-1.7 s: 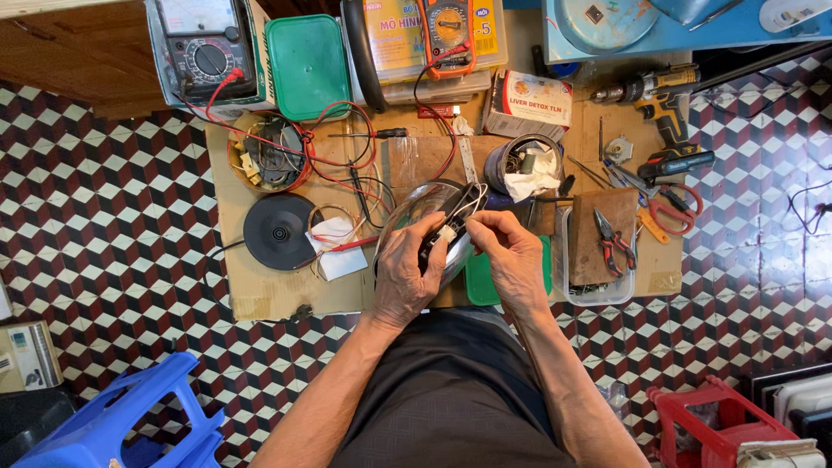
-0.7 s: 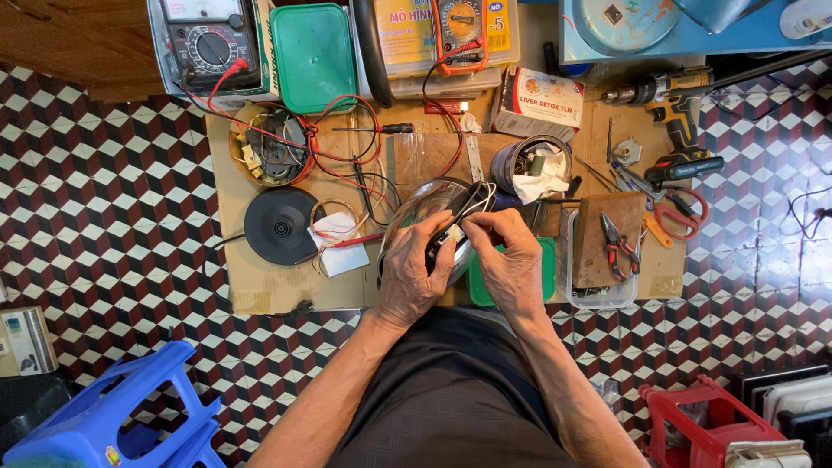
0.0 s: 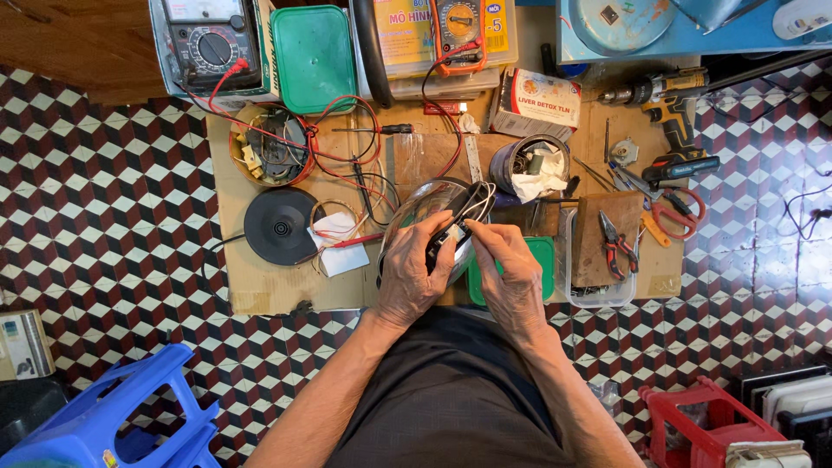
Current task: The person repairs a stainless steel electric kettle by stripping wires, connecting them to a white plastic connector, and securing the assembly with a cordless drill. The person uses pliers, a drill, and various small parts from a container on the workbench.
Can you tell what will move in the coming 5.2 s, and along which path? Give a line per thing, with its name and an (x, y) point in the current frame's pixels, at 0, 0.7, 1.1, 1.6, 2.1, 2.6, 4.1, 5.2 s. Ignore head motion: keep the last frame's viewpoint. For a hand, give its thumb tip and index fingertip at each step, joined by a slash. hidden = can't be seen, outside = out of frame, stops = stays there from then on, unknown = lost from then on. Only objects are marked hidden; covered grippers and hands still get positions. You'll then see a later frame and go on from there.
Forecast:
stainless steel electric kettle: (432, 221) (434, 224) (453, 230) (450, 235) (462, 231) (460, 237) (449, 228) (474, 217)
yellow and black cordless drill: (673, 113) (673, 113) (673, 113) (635, 128) (687, 130) (792, 273) (715, 269) (727, 273)
small thin drill bit: hidden hidden hidden hidden (589, 116) (696, 174) (561, 186) (580, 184)
left hand: (452, 242)/(445, 213) (448, 241)/(441, 214) (444, 245)/(442, 222) (454, 261)/(440, 247) (469, 258)/(450, 244) (467, 249)/(449, 235) (471, 235)/(450, 224) (490, 185)/(465, 180)
right hand: (476, 243)/(471, 222) (495, 240)/(493, 214) (683, 202)/(682, 192) (626, 142)/(654, 132) (668, 151)/(676, 143) (781, 263)/(761, 237) (693, 254)/(679, 231) (701, 262)/(681, 230)

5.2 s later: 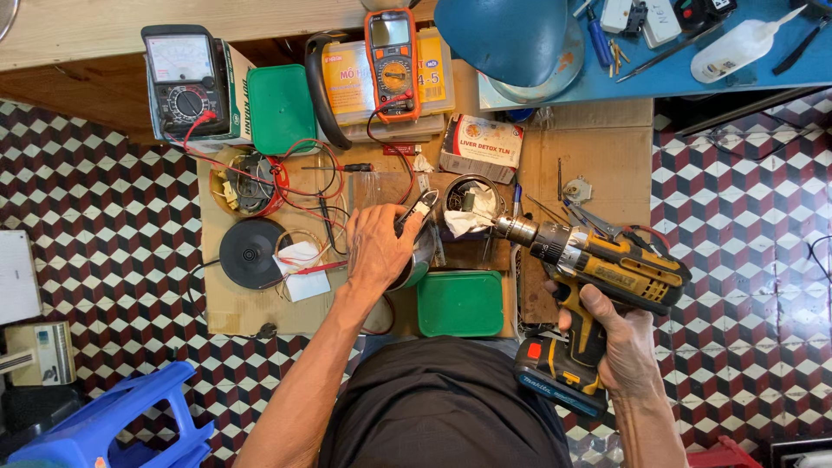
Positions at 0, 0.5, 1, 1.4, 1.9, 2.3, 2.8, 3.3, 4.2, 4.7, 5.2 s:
yellow and black cordless drill: (594, 302) (599, 299) (607, 304) (615, 319) (652, 334) (656, 334) (640, 330) (689, 221) (617, 159) (632, 156) (632, 156)
left hand: (418, 218)/(404, 215) (418, 211)/(404, 206) (443, 228)/(441, 217) (528, 189)/(550, 187) (614, 190)/(613, 207) (642, 201)/(629, 184) (556, 172)/(589, 175) (484, 275)/(497, 275) (424, 347)/(423, 344) (418, 319)/(424, 315) (453, 322)/(453, 321)
right hand: (587, 292)/(582, 262) (587, 293)/(583, 262) (589, 299)/(589, 270) (583, 326)/(590, 299) (590, 324)/(591, 318) (596, 327)/(609, 309) (580, 329)/(583, 320) (676, 208)/(668, 198) (614, 192)/(624, 181) (582, 300)/(582, 292) (549, 287)/(568, 275)

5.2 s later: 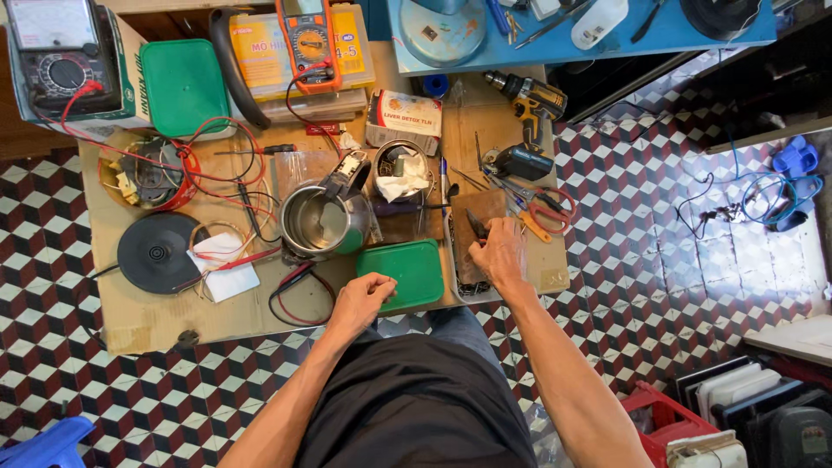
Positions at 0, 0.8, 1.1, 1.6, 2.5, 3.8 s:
red-handled pliers: (480, 231) (496, 196) (535, 224) (452, 292) hidden hidden
brown rectangular board: (476, 237) (463, 235) (473, 244) (379, 284) stops
dark green sharpening stone: hidden hidden hidden (451, 236) (459, 231) (442, 263)
left hand: (392, 283)/(393, 285) (407, 322)/(402, 323) (390, 303)/(397, 307) (325, 300)/(329, 301) (425, 284)/(423, 281) (436, 230)/(446, 219)
right hand: (477, 242)/(493, 227) (478, 194)/(480, 190) (516, 212)/(515, 210) (437, 290)/(434, 285) (463, 245)/(473, 239) (456, 243)/(445, 237)

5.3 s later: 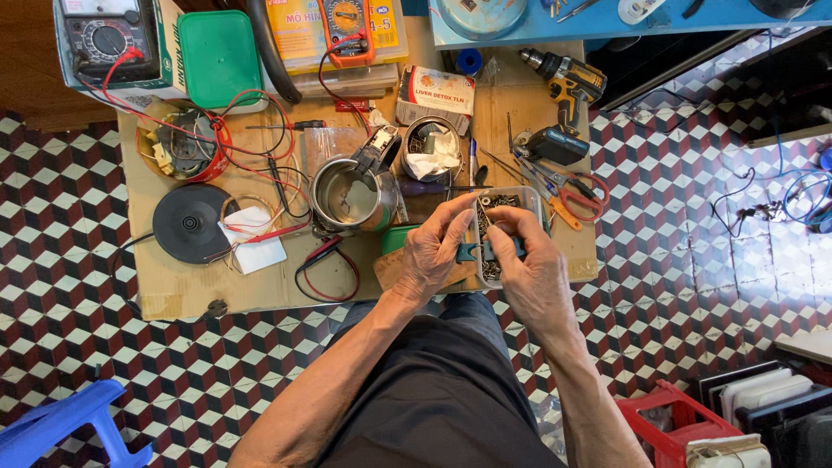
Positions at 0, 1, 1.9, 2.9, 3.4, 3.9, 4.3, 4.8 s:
right hand: (494, 232)/(490, 217) (488, 231)/(478, 225) (496, 227)/(487, 220) (506, 240)/(498, 236) (487, 237)/(484, 239) (502, 231)/(495, 225) stops

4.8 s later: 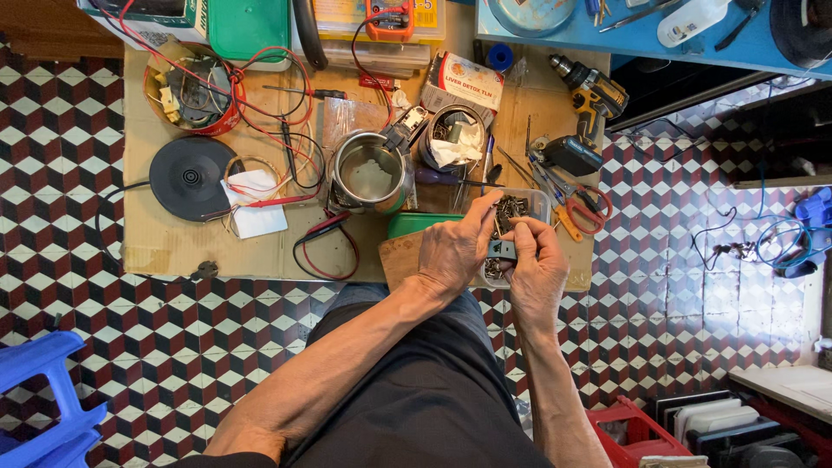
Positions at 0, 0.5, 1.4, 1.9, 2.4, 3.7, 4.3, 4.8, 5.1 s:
red-handled pliers: hidden hidden hidden (531, 243) (531, 243) (527, 234) (599, 239) (564, 252) (564, 252)
brown rectangular board: (402, 259) (402, 259) (402, 259) (402, 259) (436, 262) (465, 260) (526, 233) (518, 251) (518, 251)
dark green sharpening stone: (502, 248) (509, 255) (504, 251) (483, 257) (489, 232) (489, 232) hidden hidden hidden
left hand: (491, 215)/(493, 189) (504, 222)/(506, 199) (506, 215)/(510, 183) (466, 234)/(473, 201) (427, 299)/(437, 228) (508, 279)/(441, 239) (560, 255)/(503, 214) (533, 268)/(507, 239) (475, 259)/(477, 276)
right hand: (521, 228)/(510, 223) (532, 233)/(525, 227) (517, 227)/(508, 220) (501, 268)/(495, 260) (542, 249)/(544, 244) (490, 244)/(508, 237) (584, 229)/(598, 220) (553, 207)/(549, 205) (528, 178)/(527, 186)

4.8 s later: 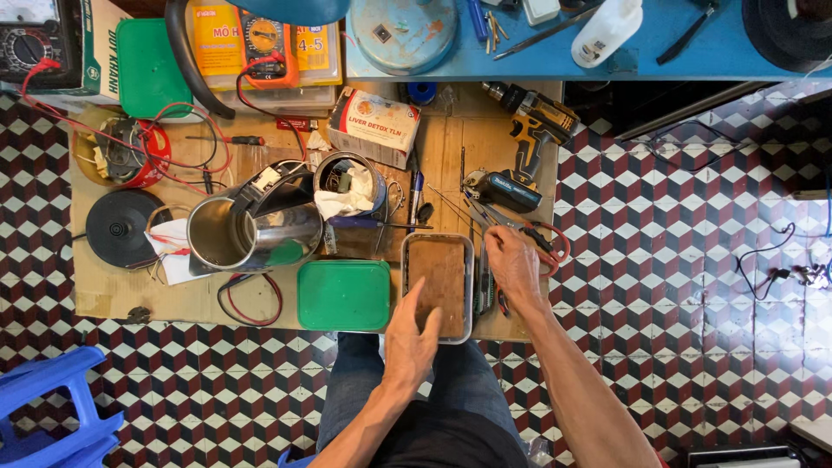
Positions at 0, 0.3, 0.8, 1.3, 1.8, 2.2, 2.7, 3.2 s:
yellow and black cordless drill: (530, 133) (530, 133) (530, 133) (530, 133) (547, 136) (556, 182) (481, 330) (380, 401)
long dark drill bit: (463, 168) (463, 168) (463, 168) (445, 189) (410, 265) (414, 251) (399, 163) (266, 247)
left hand: (439, 312)/(416, 278) (370, 301)/(384, 316) (348, 294)/(358, 317) (413, 230)/(401, 205) (419, 284)/(419, 278) (430, 272)/(431, 266) (396, 161)/(417, 163) (281, 229)/(287, 255)
right hand: (490, 236)/(490, 232) (466, 202)/(472, 209) (474, 181)/(481, 190) (450, 191)/(461, 194) (535, 135)/(537, 141) (537, 189)/(541, 198) (467, 329)/(474, 297) (369, 395)/(382, 362)

